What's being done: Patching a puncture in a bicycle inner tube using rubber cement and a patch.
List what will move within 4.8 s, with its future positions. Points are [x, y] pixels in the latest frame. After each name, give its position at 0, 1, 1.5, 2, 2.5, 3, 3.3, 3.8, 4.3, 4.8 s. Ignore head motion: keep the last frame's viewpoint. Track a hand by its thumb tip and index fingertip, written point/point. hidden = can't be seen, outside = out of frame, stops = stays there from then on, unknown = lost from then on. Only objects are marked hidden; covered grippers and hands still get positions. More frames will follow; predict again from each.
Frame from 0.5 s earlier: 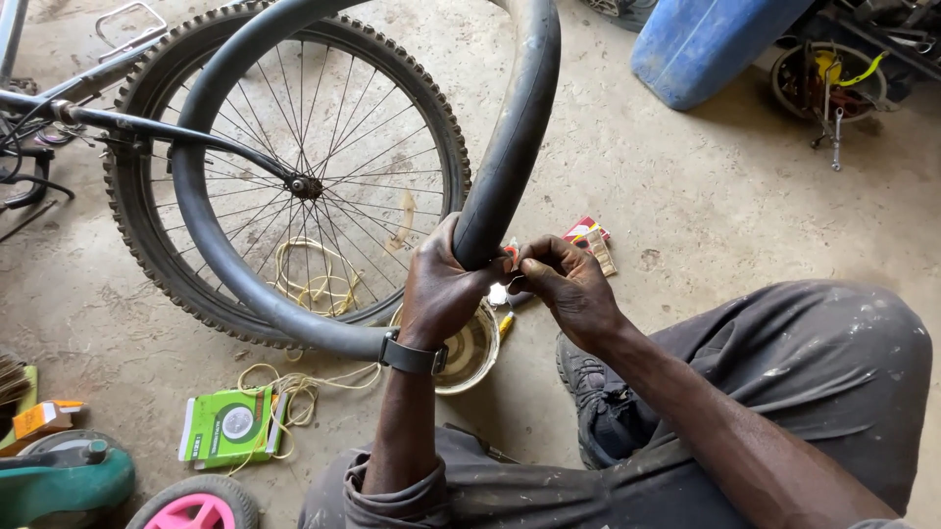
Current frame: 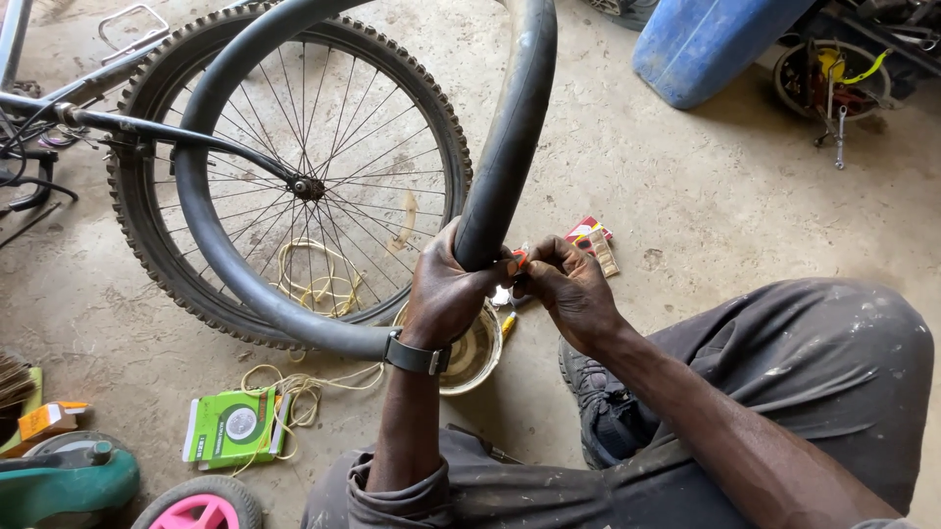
black bicycle inner tube: [509, 154] [491, 153] [485, 155] [443, 151] [414, 169] [426, 169] [427, 170] [504, 161] [540, 160] [540, 162]
orange-edged rubber patch: [518, 259] [523, 260] [524, 253] [496, 236] [493, 254] [504, 249] [505, 248] [577, 203] [529, 181] [503, 240]
small foil patch backing: hidden [537, 253] [546, 258] [548, 313] [550, 353] stops
left hand: [513, 267]/[495, 246] [514, 261]/[492, 239] [508, 254]/[487, 237] [486, 239]/[463, 214] [471, 258]/[455, 227] [482, 255]/[462, 225] [485, 254]/[464, 225] [533, 254]/[503, 237] [530, 297]/[502, 281] [512, 328]/[489, 309]
right hand: [526, 263]/[528, 263] [539, 262]/[548, 262] [557, 262]/[567, 263] [537, 335]/[541, 328] [529, 246]/[495, 247] [534, 256]/[518, 248] [536, 251]/[523, 248] [610, 210]/[604, 206] [548, 173]/[547, 167] [522, 222]/[524, 229]

